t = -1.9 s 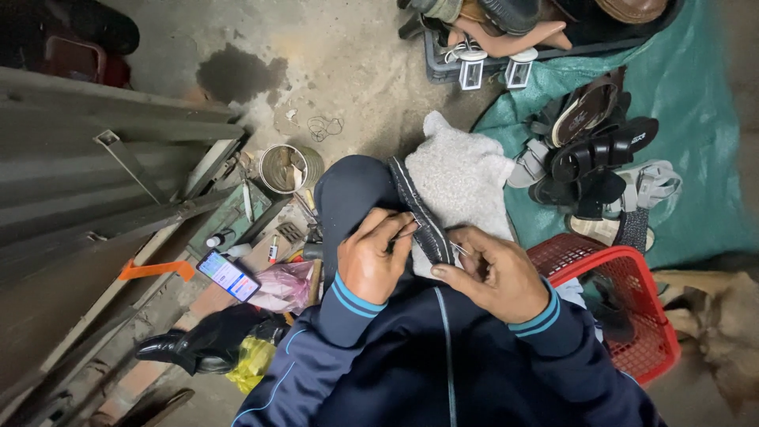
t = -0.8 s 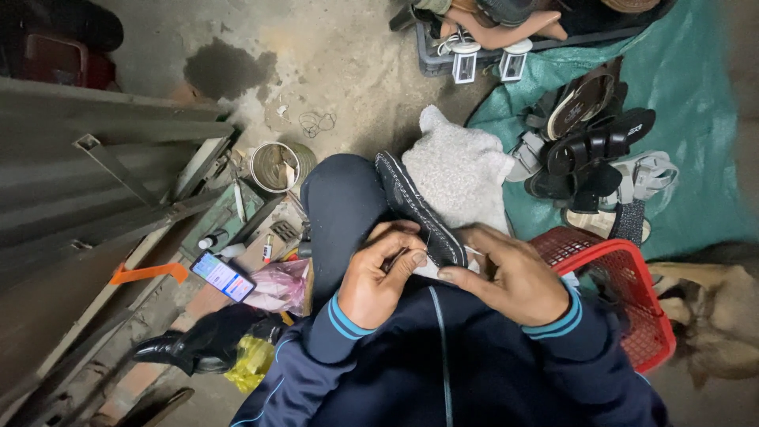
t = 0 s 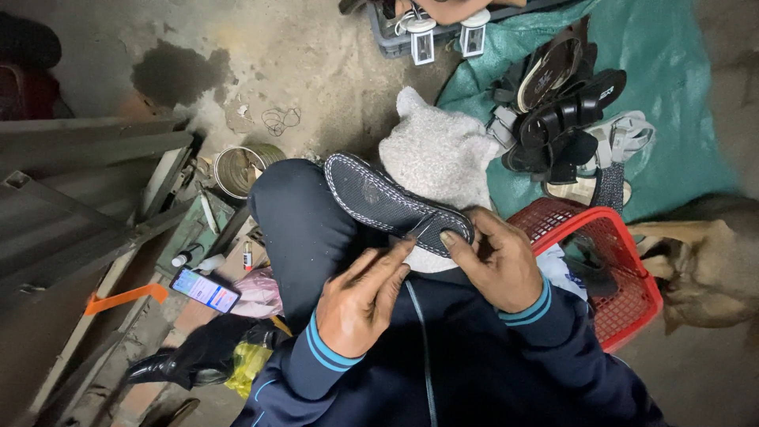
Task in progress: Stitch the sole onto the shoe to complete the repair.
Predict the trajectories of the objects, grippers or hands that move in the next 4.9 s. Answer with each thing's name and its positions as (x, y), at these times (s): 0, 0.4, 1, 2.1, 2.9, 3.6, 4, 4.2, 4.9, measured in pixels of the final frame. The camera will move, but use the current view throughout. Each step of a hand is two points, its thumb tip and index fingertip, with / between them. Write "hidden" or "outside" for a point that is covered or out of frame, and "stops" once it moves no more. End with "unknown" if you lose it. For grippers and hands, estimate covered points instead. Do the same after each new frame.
black shoe sole with white stitching: (397, 208) (398, 207) (395, 211) (368, 225) (368, 225) (366, 220) (372, 217) stops
stitching awl: (415, 235) (415, 233) (392, 241) hidden (314, 267) (337, 258) (351, 268) (356, 264) (357, 260)
white stitching thread: hidden hidden hidden (385, 242) (342, 255) (359, 245) (367, 245) (368, 240) (370, 236)
left hand: (403, 270)/(412, 242) (400, 270)/(410, 241) (363, 272)/(389, 242) (357, 253)/(359, 246) (338, 277)/(298, 284) (345, 248)/(352, 239) (356, 260)/(348, 284) (366, 249)/(359, 256) (370, 248)/(360, 251)
right hand: (447, 237)/(464, 244) (448, 237)/(462, 241) (413, 254)/(437, 239) (407, 250)/(390, 247) (409, 267)/(415, 288) (384, 284)/(392, 224) (394, 276)/(402, 242) (398, 270)/(407, 239) (397, 268)/(406, 235)

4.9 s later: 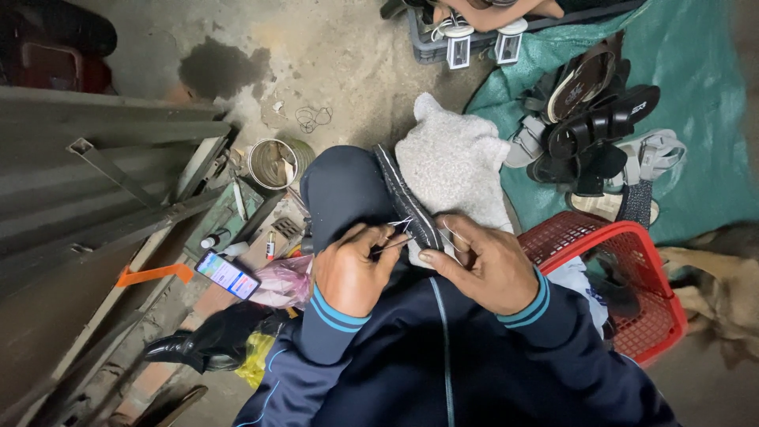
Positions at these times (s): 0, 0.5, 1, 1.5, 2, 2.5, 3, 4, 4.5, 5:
black shoe sole with white stitching: (408, 202) (409, 200) (408, 199) (408, 198) (412, 200) (423, 199) (431, 199) (426, 199) (426, 199) (399, 204)
stitching awl: (387, 246) (376, 239) (380, 235) (380, 244) (379, 243) (398, 238) (414, 233) (448, 223) (429, 221) (391, 216)
white stitching thread: (401, 223) (402, 213) (407, 212) (409, 219) (475, 226) (479, 244) hidden hidden hidden (421, 219)
left hand: (400, 234)/(390, 237) (400, 223)/(397, 210) (408, 218)/(407, 213) (403, 226)/(405, 224) (408, 223)/(410, 219) (429, 220)/(430, 219) (404, 229)/(409, 210) (433, 248)/(446, 232) (403, 239)/(424, 227) (373, 225)/(397, 212)
right hand: (426, 255)/(436, 225) (428, 254)/(437, 223) (428, 253)/(439, 224) (431, 248)/(444, 236) (516, 239)/(500, 224) (455, 255)/(466, 245) (473, 229)/(476, 233) (483, 233)/(481, 229) (447, 241)/(466, 236) (404, 247)/(421, 222)

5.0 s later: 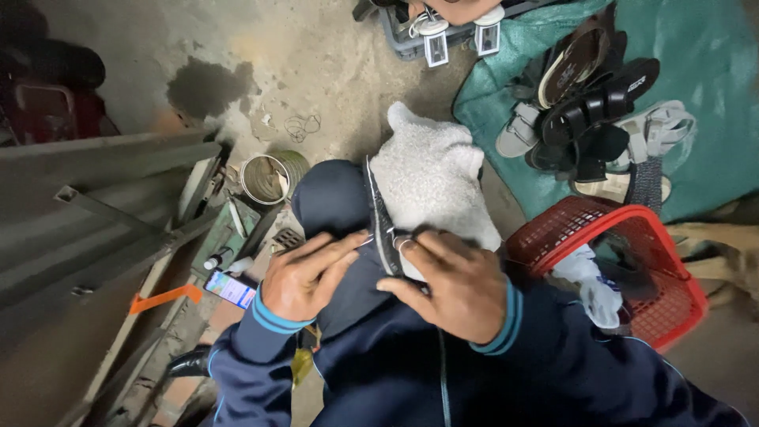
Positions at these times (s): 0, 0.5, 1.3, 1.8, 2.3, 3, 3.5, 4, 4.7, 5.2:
black shoe sole with white stitching: (381, 221) (379, 221) (379, 221) (379, 221) (379, 221) (379, 221) (377, 220) (390, 212) stops
stitching awl: (368, 240) hidden hidden (385, 235) (386, 237) (340, 262) (346, 261) (364, 279) (367, 256) (371, 258)
white stitching thread: (397, 241) (403, 235) (424, 202) (397, 241) (396, 243) (358, 249) (368, 242) (385, 243) (393, 239) (456, 217)
left hand: (350, 250)/(373, 234) (365, 246)/(372, 241) (364, 247)/(368, 246) (367, 248)/(372, 247) (366, 249)/(370, 253) (356, 274)/(331, 278) (362, 251)/(362, 238) (379, 266)/(383, 272) (387, 236)/(389, 230) (387, 238)/(390, 244)
right hand: (382, 271)/(398, 244) (408, 240)/(406, 235) (480, 187)/(493, 154) (415, 278)/(411, 279) (408, 252)/(393, 225) (411, 289)/(408, 298) (374, 282)/(384, 224) (402, 256)/(406, 225) (400, 253)/(408, 221) (518, 195)/(513, 214)

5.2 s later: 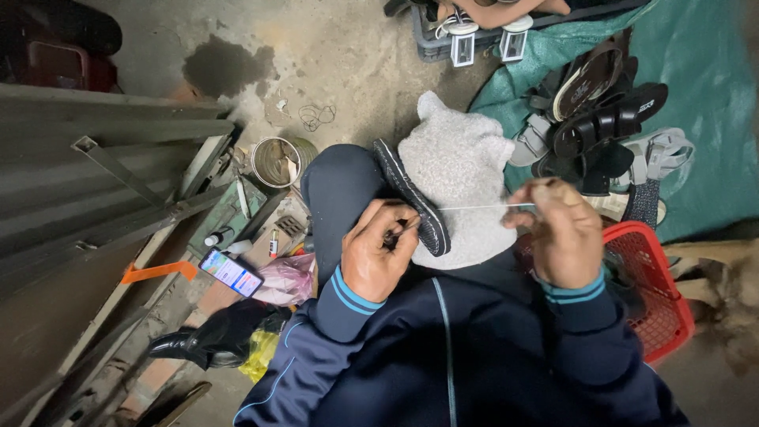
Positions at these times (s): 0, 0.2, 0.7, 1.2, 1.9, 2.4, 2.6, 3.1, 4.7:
black shoe sole with white stitching: (413, 198) (418, 203) (433, 203) (441, 204) (440, 208) (444, 205) (447, 205) (475, 191) hidden
stitching awl: (394, 235) (396, 235) (427, 232) (357, 212) (279, 190) (263, 193) (257, 199) (249, 202) (289, 260)
white stitching thread: (477, 206) (521, 241) hidden hidden hidden hidden hidden hidden hidden
left hand: (411, 217)/(414, 223) (411, 217)/(414, 223) (437, 210)/(436, 227) (398, 202)/(390, 180) (305, 186)/(311, 177) (294, 191)/(300, 184) (284, 195)/(290, 187) (276, 196)/(283, 189) (299, 259)/(286, 252)
right hand: (540, 188)/(534, 207) (547, 228)/(530, 253) (452, 245)/(464, 209) (489, 203)/(489, 208) (498, 195)/(499, 203) (502, 195)/(503, 205) (507, 193)/(505, 202) (550, 190)/(539, 196) unknown

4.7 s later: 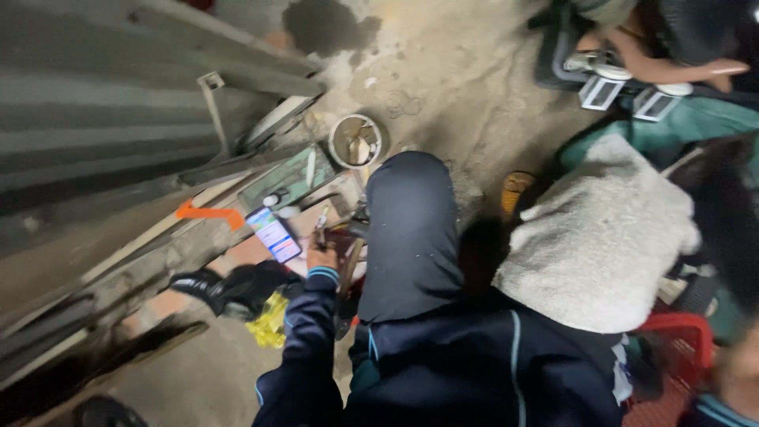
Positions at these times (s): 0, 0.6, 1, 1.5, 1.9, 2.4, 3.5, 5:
black shoe sole with white stitching: hidden (695, 229) (735, 285) (732, 306) (746, 320) (723, 308) (713, 316) (631, 194)
white lighter with red top: (323, 217) (340, 223) (359, 228) (399, 241) (611, 286) (589, 268) (573, 266) (602, 340)
white stitching thread: hidden (637, 279) (640, 277) (644, 273) (659, 292) (644, 279) (624, 296) hidden
left hand: (331, 239)/(319, 228) (311, 211)/(305, 214) (322, 220)/(318, 219) (383, 227)/(383, 190) (574, 280)/(592, 266) (567, 245)/(545, 279) (553, 250)/(551, 277) (623, 347)/(608, 299)

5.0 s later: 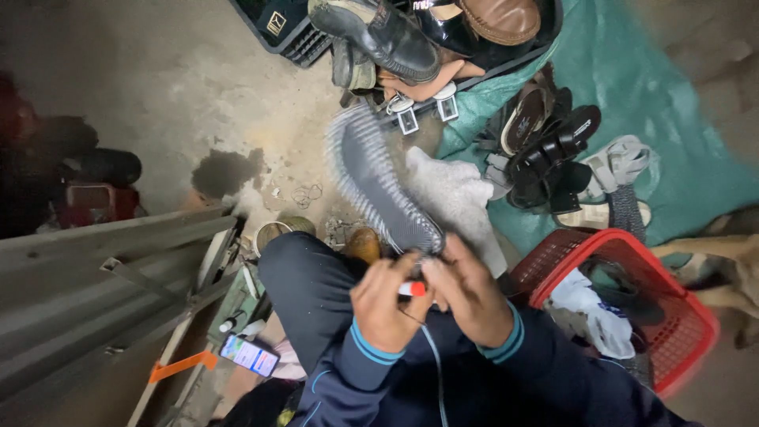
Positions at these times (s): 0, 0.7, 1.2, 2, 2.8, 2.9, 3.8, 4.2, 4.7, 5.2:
black shoe sole with white stitching: (382, 184) (392, 229) (399, 223) (405, 218) (403, 213) (402, 214) (401, 221) (384, 238) stops
white lighter with red top: (409, 288) (258, 312) (294, 318) (292, 319) hidden hidden hidden hidden hidden hidden
left hand: (431, 285)/(413, 257) (262, 308)/(262, 313) (286, 324)/(287, 328) (301, 328)/(284, 337) (269, 278)/(244, 278) (271, 279)/(246, 278) (259, 306)/(240, 304) (281, 279)/(272, 258) (406, 278)/(413, 253) (406, 278)/(413, 254)
right hand: (428, 266)/(423, 265) (461, 236)/(474, 247) (453, 224)/(458, 237) (454, 221)/(462, 236) (450, 217)/(463, 240) (447, 216)/(459, 238) (451, 228)/(458, 230) (444, 242)/(444, 231) (449, 239)/(442, 227) (445, 243)/(438, 229)

